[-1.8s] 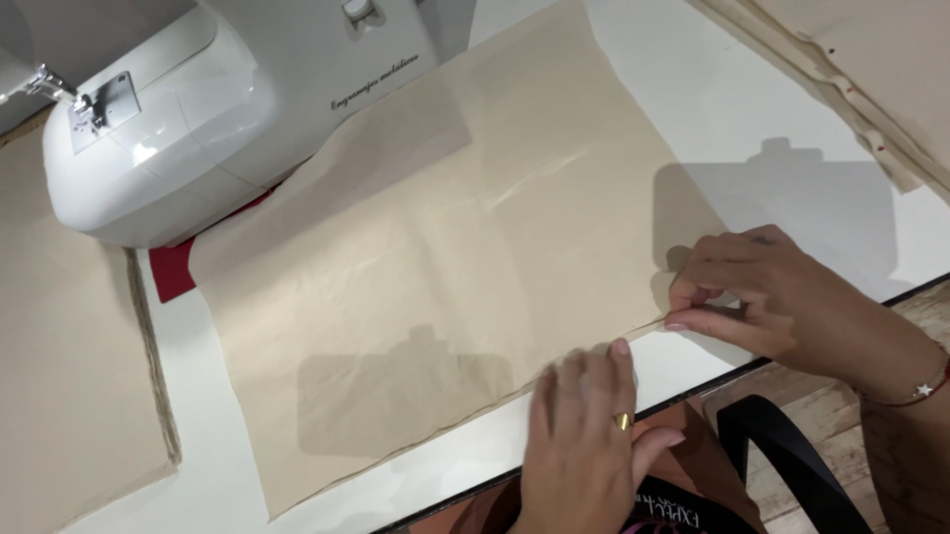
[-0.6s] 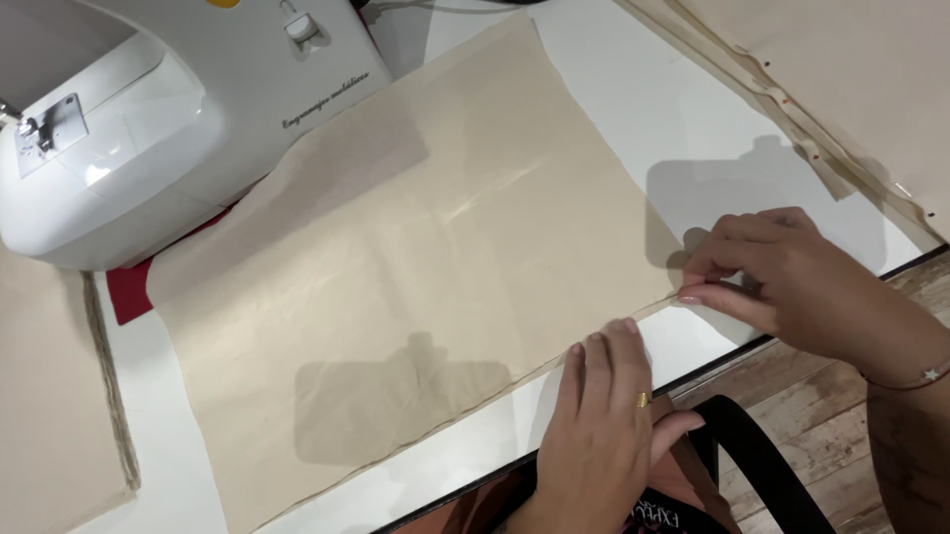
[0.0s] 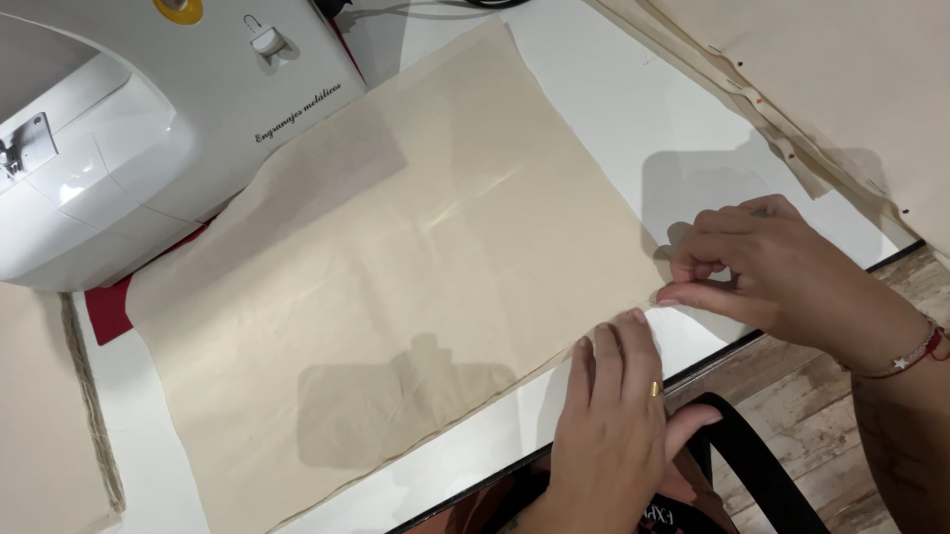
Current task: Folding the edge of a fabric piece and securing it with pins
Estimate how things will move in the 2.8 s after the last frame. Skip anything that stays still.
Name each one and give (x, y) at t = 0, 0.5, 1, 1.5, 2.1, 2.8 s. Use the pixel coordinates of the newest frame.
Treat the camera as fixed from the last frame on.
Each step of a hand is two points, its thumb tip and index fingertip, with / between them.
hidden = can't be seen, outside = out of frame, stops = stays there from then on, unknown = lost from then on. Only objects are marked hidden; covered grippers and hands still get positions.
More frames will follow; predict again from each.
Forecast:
beige fabric piece: (395, 271) (395, 268) (397, 271) (390, 278) (379, 283) (371, 289)
left hand: (721, 410)/(635, 314) (724, 403)/(649, 299) (728, 398)/(660, 293) (729, 401)/(660, 296) (722, 396)/(661, 293) (717, 383)/(664, 293)
right hand: (666, 301)/(696, 291) (667, 292)/(717, 282) (704, 322)/(673, 288) (690, 298)/(684, 280) (696, 280)/(699, 273) (691, 276)/(705, 270)

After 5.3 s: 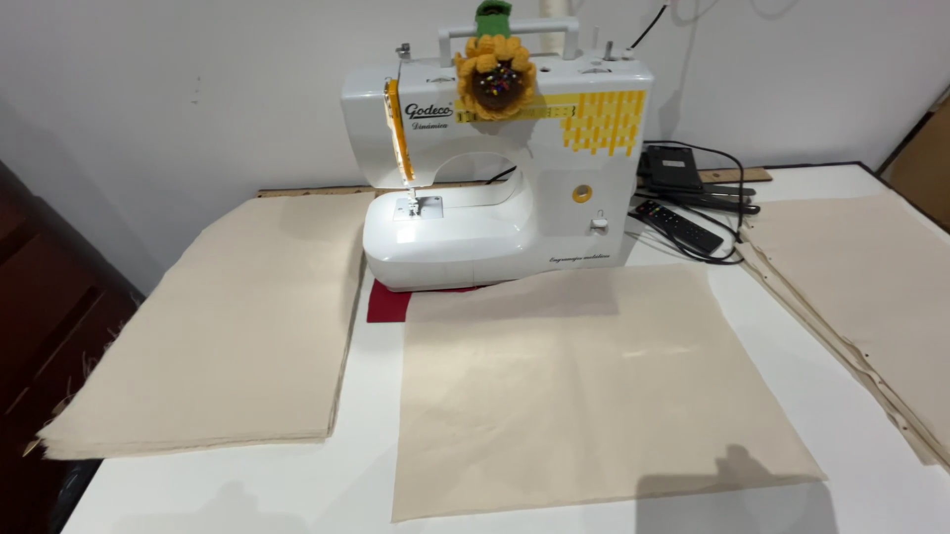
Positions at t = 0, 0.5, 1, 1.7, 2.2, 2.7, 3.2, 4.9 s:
beige fabric piece: (579, 378) (579, 378) (579, 378) (562, 376) (561, 376) (565, 375) (566, 375) (601, 391)

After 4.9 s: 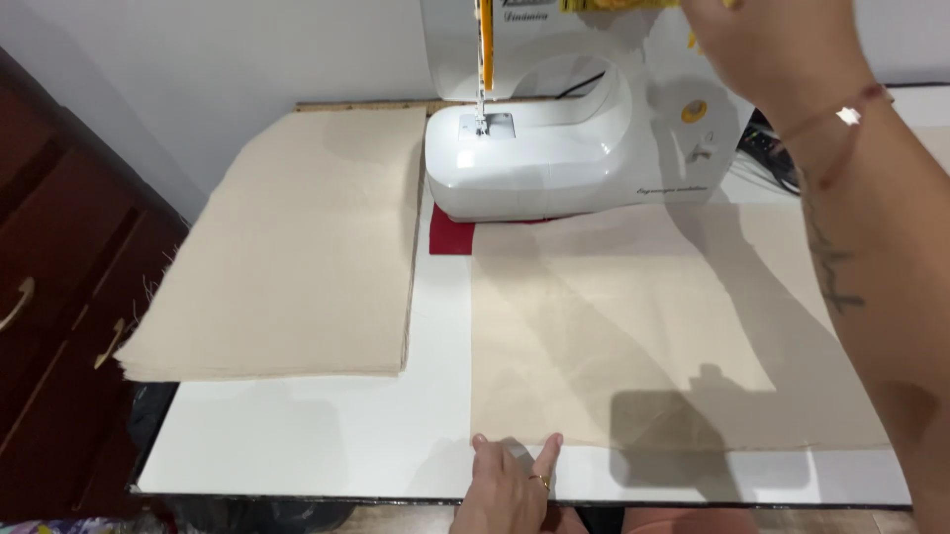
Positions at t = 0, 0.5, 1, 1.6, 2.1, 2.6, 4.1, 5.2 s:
beige fabric piece: (668, 326) (647, 330) (642, 327) (649, 331) (657, 315) (660, 305) (649, 311) (660, 310)
red-headed sewing pin: hidden hidden hidden (649, 328) (651, 343) (613, 352) (549, 424) (544, 425)
left hand: (524, 484)/(556, 440) (563, 511)/(559, 440) (488, 488)/(555, 439) outside/(557, 443) outside/(567, 435) (554, 522)/(566, 434) (563, 502)/(515, 422) (568, 494)/(538, 432)

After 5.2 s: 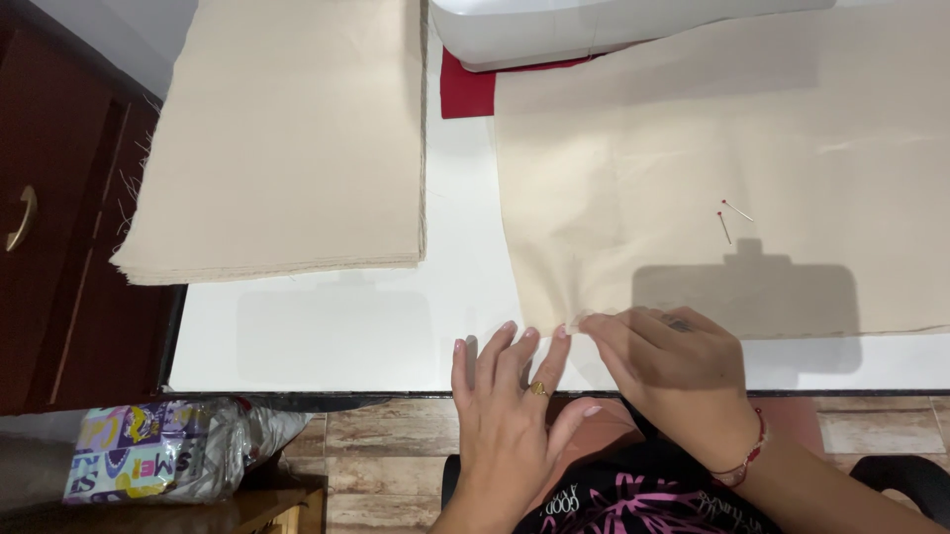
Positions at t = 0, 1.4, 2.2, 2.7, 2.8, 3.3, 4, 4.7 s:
beige fabric piece: (735, 178) (748, 185) (740, 186) (747, 184) (747, 185) (757, 189) stops
red-headed sewing pin: (573, 326) hidden (558, 340) stops
left hand: (600, 399)/(566, 334) (675, 412)/(629, 339) (703, 440)/(657, 337) (726, 448)/(687, 334) (732, 438)/(692, 333) (757, 446)/(726, 331) (776, 419)/(762, 329) (837, 445)/(787, 328)
right hand: (599, 318)/(589, 326) (662, 338)/(666, 332) (689, 339)/(698, 327) (695, 339)/(721, 336) (712, 336)/(729, 333) (724, 336)/(748, 344) (769, 334)/(796, 341) (814, 335)/(836, 337)

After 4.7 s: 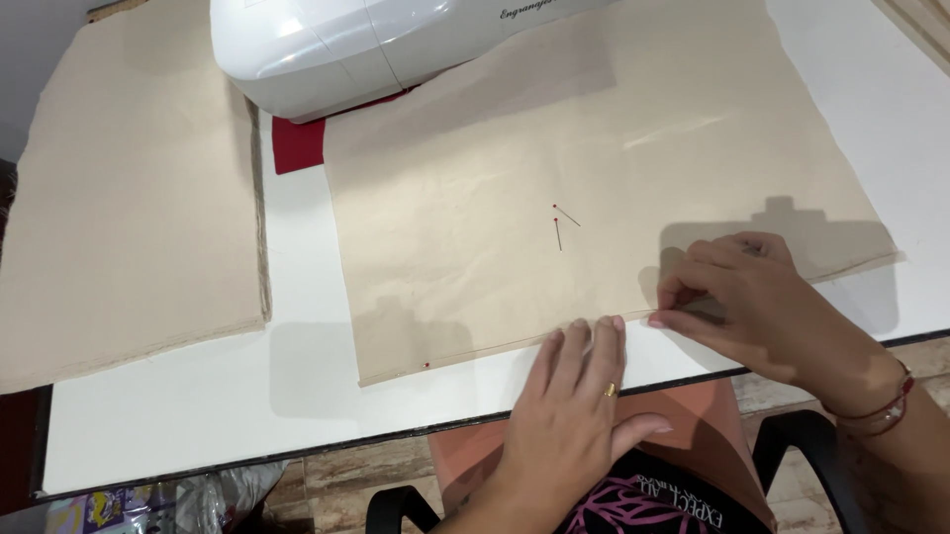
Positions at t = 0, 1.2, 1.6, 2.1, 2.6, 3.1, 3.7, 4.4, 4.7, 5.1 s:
beige fabric piece: (576, 193) (567, 187) stops
red-headed sewing pin: (567, 215) hidden (574, 215) (587, 212) (633, 226) (641, 312) (621, 320) (617, 317) (612, 318) (607, 315)
left hand: (676, 426)/(615, 320) (684, 410)/(634, 312) (683, 404)/(633, 308) (684, 401)/(632, 311) (683, 398)/(631, 310) (688, 401)/(640, 307) (674, 408)/(619, 315) (641, 405)/(608, 342) (641, 405)/(606, 354) (652, 417)/(604, 382)
right hand: (654, 318)/(677, 316) (561, 202)/(575, 215) (585, 212)/(598, 209) (590, 217)/(580, 212) (654, 213)/(650, 224) (672, 318)/(659, 309) (657, 324)/(640, 313) (657, 311)/(632, 311) (642, 306)/(625, 309) (637, 303)/(627, 305)

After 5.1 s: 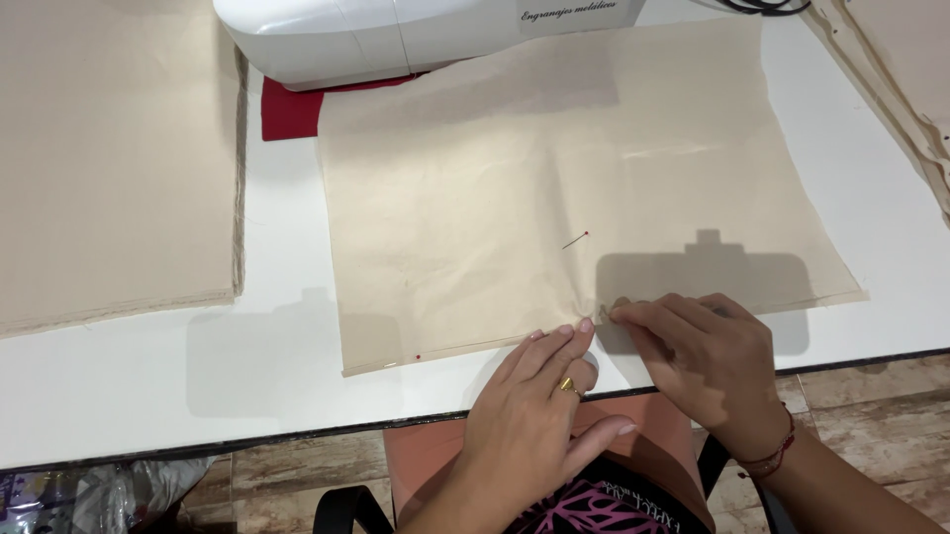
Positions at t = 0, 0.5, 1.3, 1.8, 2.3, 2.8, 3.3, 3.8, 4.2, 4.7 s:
beige fabric piece: (567, 188) (560, 192) (502, 201) (506, 197) (508, 194) (507, 196) (507, 196) (506, 198) stops
red-headed sewing pin: (598, 319) (586, 328) (525, 338) stops
left hand: (634, 420)/(589, 384) (610, 409)/(577, 360) (485, 381)/(437, 308) (619, 420)/(587, 341) (645, 421)/(590, 329) (652, 413)/(611, 326) (670, 413)/(637, 325) (683, 401)/(646, 324) (711, 415)/(668, 320) (720, 408)/(697, 315)
right hand: (625, 311)/(617, 312) (613, 331)/(606, 313) (592, 361)/(581, 326) (600, 340)/(603, 332) (612, 334)/(625, 330) (635, 334)/(654, 329) (654, 329)/(673, 329) (681, 323)/(684, 325) (702, 324)/(706, 324) (724, 327)/(727, 325)

